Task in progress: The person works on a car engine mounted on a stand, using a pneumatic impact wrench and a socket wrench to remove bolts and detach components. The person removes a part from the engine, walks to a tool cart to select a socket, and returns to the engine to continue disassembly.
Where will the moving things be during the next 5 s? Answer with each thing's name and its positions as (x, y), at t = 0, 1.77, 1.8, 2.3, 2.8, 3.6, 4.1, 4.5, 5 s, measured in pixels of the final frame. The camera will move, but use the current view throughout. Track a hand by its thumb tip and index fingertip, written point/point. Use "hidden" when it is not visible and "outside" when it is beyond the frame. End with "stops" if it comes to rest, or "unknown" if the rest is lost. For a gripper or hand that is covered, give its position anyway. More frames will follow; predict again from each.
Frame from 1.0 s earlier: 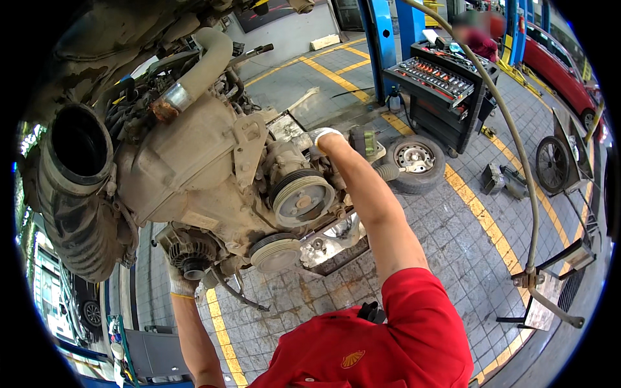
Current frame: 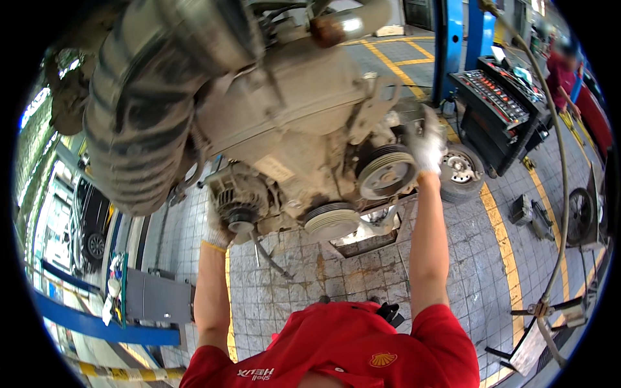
grimy metal alternator with black pulley: (239, 198) (249, 199) (249, 199) (265, 196) (268, 194) (262, 197) (238, 198) (211, 217) (278, 273)
left hand: (210, 187)/(238, 181) (222, 188)/(245, 180) (222, 190)/(244, 181) (245, 201)/(253, 196) (251, 204)/(260, 198) (239, 197)/(246, 183) (207, 186)/(227, 176) (186, 212)/(207, 204) (252, 271)/(254, 264)
right hand: (414, 128)/(421, 113) (240, 222)/(270, 183) (239, 223)/(269, 183) (251, 222)/(278, 185) (249, 223)/(281, 185) (253, 222)/(275, 187) (223, 221)/(256, 188) (205, 246)/(237, 208) (285, 293)/(302, 271)

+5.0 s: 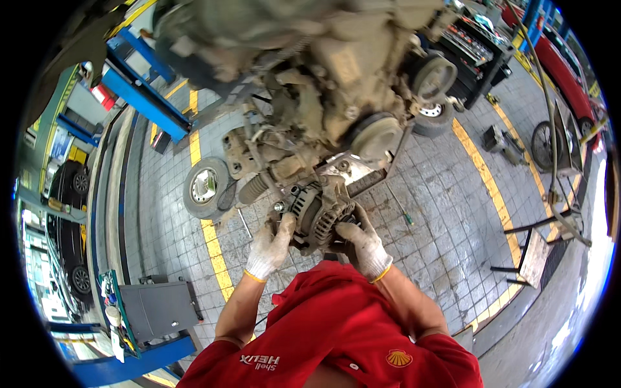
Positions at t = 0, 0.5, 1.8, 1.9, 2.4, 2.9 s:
grimy metal alternator with black pulley: (316, 212) (384, 239) (328, 140) (337, 134) hidden hidden
left hand: (287, 219)/(276, 217) (362, 230)/(352, 233) (328, 258)/(327, 247) (329, 246)/(329, 235) (327, 246)/(327, 235) (339, 244)/(336, 233)
right hand: (340, 228)/(342, 202) (406, 251)/(402, 236) (323, 138)/(326, 140) (334, 127)/(338, 130) (329, 131)/(329, 132) (346, 160)/(347, 158)

